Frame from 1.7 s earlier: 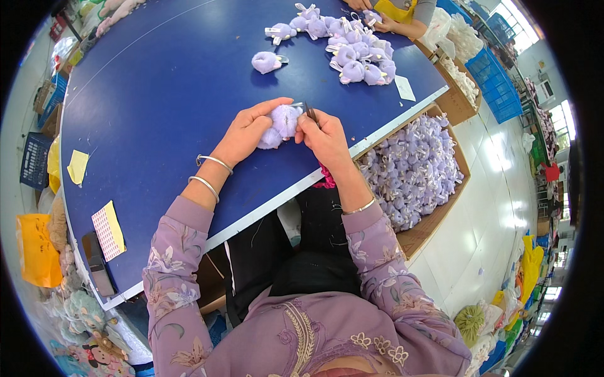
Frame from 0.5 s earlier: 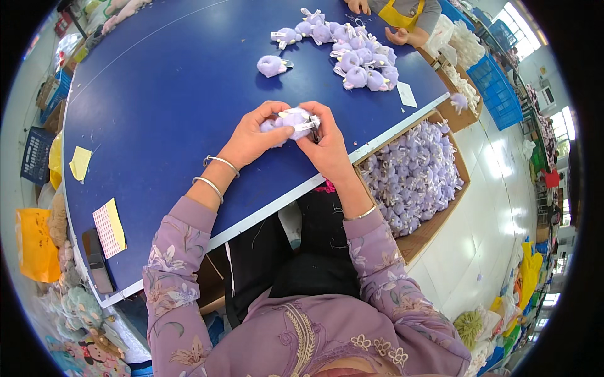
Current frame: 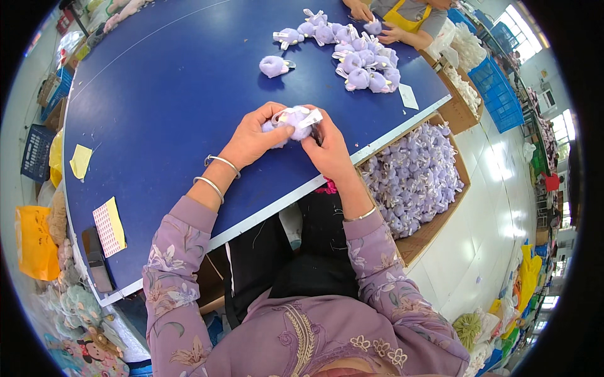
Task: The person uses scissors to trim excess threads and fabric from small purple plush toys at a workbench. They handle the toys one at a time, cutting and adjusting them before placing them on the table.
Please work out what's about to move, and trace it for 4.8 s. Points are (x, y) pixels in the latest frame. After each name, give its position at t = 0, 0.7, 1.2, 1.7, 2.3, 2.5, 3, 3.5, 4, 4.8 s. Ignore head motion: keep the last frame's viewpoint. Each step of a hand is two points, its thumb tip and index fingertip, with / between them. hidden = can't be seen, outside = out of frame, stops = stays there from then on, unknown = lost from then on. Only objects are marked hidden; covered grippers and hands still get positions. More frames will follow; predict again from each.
small black scissors with pink cord: (317, 134) (326, 122) (332, 123) (329, 127) (325, 124) (324, 125) (324, 125) (322, 126) (322, 126) (325, 120)
left hand: (292, 129)/(291, 117) (288, 124)/(289, 126) (288, 124)/(293, 111) (286, 122)/(292, 121) (288, 118)/(295, 128) (286, 118)/(291, 131) (290, 122)/(290, 126) (287, 120)/(284, 120) (287, 124)/(285, 125) (284, 123)/(286, 118)
right hand: (300, 136)/(302, 110) (317, 114)/(302, 130) (314, 119)/(306, 108) (307, 131)/(301, 108) (315, 119)/(305, 132) (314, 119)/(304, 131) (307, 127)/(302, 135) (300, 130)/(298, 120) (307, 131)/(299, 133) (306, 126)/(300, 132)

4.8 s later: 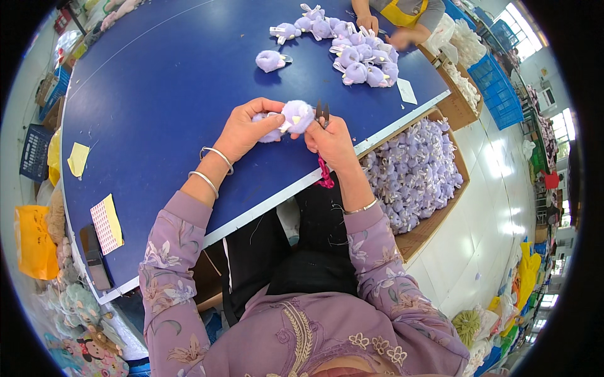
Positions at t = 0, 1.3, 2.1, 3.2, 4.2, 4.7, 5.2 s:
purple plush toy with white ribbon: (296, 116) (281, 114) (282, 114) (287, 114) (286, 118) stops
small black scissors with pink cord: (322, 114) (325, 118) (321, 118) (315, 126) (308, 132) (309, 122) (307, 119)
left hand: (281, 117)/(283, 112) (276, 112)/(283, 104) (276, 121)/(285, 98) (281, 118)/(281, 107) (276, 110)/(275, 112) (279, 112)/(277, 114) (274, 109)/(272, 112)
right hand: (303, 121)/(297, 126) (307, 117)/(296, 117) (296, 126)/(300, 119) (295, 124)/(300, 110) (290, 128)/(299, 114) (296, 127)/(297, 115) (293, 125)/(293, 125)

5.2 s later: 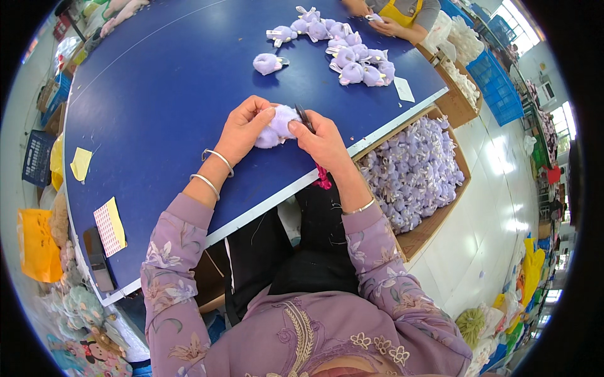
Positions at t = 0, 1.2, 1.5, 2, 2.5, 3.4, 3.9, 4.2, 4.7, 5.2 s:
purple plush toy with white ribbon: (284, 121) (281, 121) (279, 119) (279, 116) (272, 125) (277, 119) (286, 124) (287, 120) (289, 122) (291, 124)
small black scissors with pink cord: (305, 120) (312, 120) (317, 119) (310, 120) (297, 124) (303, 119) (310, 133) (307, 135) (317, 137) (306, 130)
left hand: (272, 111)/(271, 114) (282, 125)/(288, 110) (280, 124)/(285, 106) (288, 126)/(282, 105) (283, 131)/(280, 117) (285, 125)/(282, 112) (291, 131)/(282, 116) (290, 130)/(286, 108) (292, 131)/(285, 108) (295, 133)/(288, 109)
right hand: (291, 126)/(291, 126) (291, 126)/(299, 129) (296, 124)/(296, 123) (297, 125)/(300, 128) (292, 131)/(295, 134) (292, 124)/(301, 126) (299, 133)/(308, 137) (300, 137)/(305, 138) (310, 143)/(319, 143) (303, 136)/(314, 138)

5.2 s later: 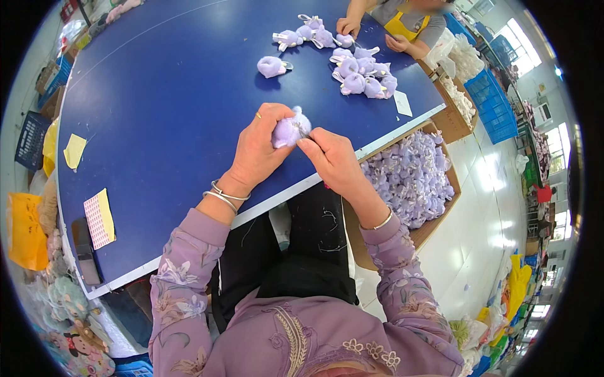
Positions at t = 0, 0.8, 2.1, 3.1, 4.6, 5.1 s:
purple plush toy with white ribbon: (291, 129) (294, 132) (304, 135) (293, 137) (293, 124) (293, 124)
small black scissors with pink cord: (306, 137) (312, 140) (334, 127) (324, 130) (309, 148) (330, 126)
left hand: (293, 139)/(290, 114) (293, 142)/(296, 117) (298, 143)/(305, 121) (287, 134)/(300, 121) (289, 129)/(298, 103) (292, 124)/(296, 107)
right hand: (302, 142)/(312, 145) (308, 145)/(321, 148) (326, 135)/(325, 143) (312, 136)/(310, 139) (313, 131)/(305, 156) (322, 128)/(316, 140)

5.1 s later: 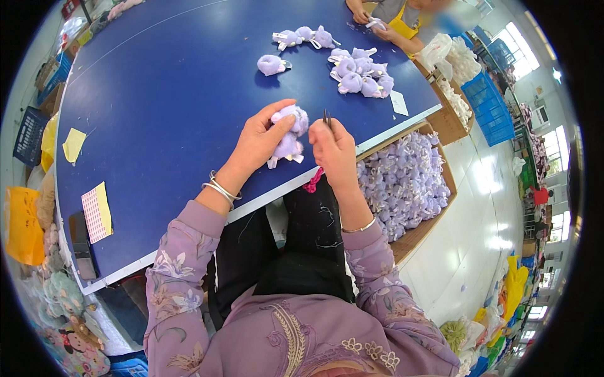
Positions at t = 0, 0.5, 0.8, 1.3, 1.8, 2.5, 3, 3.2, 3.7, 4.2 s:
small black scissors with pink cord: (327, 122) (322, 126) (330, 119) (320, 118) (335, 114) (352, 128) (341, 110) (331, 116) (308, 129) (330, 120)
right hand: (319, 123)/(313, 136) (309, 128)/(311, 134) (314, 126)/(313, 130) (303, 120)/(304, 122) (318, 118)/(314, 123) (333, 131)/(337, 136) (330, 111)/(319, 120) (318, 125)/(315, 140) (305, 128)/(309, 143) (315, 121)/(314, 125)

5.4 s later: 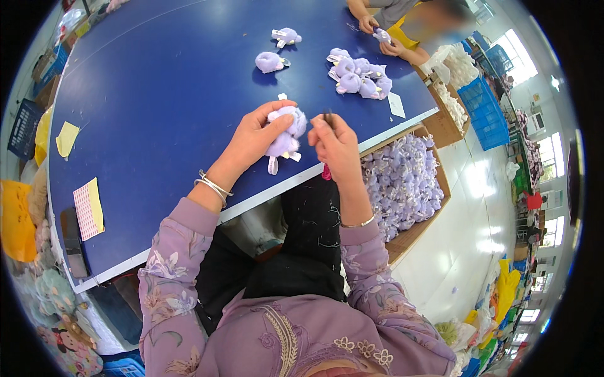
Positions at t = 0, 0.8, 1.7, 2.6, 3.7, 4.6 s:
purple plush toy with white ribbon: (288, 122) (286, 127) (292, 125) (299, 121) (323, 59) (323, 59)
purple plush toy with white ribbon: (282, 145) (282, 145) (282, 145) (282, 145) (282, 145) (294, 119)
small black scissors with pink cord: (328, 121) (314, 128) (320, 129) (318, 130) (343, 103) (294, 81)
left hand: (288, 118)/(294, 108) (283, 129)/(292, 116) (290, 133)/(298, 116) (283, 127)/(282, 122) (315, 96)/(308, 91) (283, 99)/(292, 107)
right hand: (318, 120)/(314, 126) (299, 132)/(299, 136) (300, 134)/(306, 122) (300, 130)/(308, 114) (333, 105)/(326, 104) (295, 85)/(291, 90)

